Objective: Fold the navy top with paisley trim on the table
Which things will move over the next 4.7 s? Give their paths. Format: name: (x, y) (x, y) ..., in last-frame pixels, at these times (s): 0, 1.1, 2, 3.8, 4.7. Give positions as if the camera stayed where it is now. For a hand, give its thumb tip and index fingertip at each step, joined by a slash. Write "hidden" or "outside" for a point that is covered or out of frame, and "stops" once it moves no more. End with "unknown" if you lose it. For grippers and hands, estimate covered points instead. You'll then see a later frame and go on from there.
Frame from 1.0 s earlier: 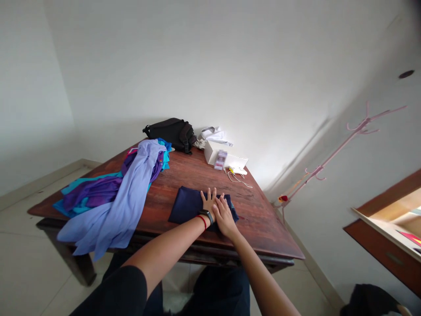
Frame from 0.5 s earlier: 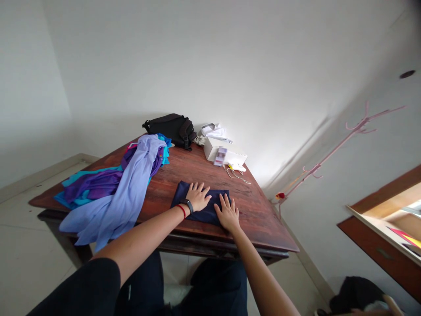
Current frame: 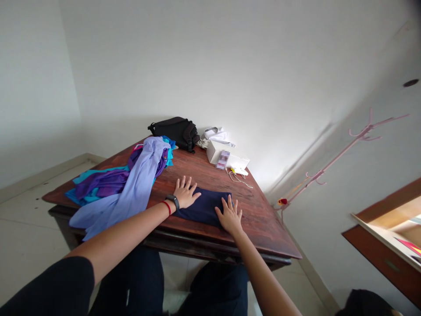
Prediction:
folded navy top: (203, 205) (203, 196) (194, 163) (191, 158) (192, 157)
left hand: (202, 195)/(200, 185) (202, 211)/(206, 196) (191, 169)/(193, 162) (184, 149)/(181, 147) (202, 160)/(200, 155)
right hand: (216, 206)/(222, 198) (208, 210)/(212, 197) (196, 170)/(199, 165) (201, 162)/(201, 163) (202, 161)/(203, 163)

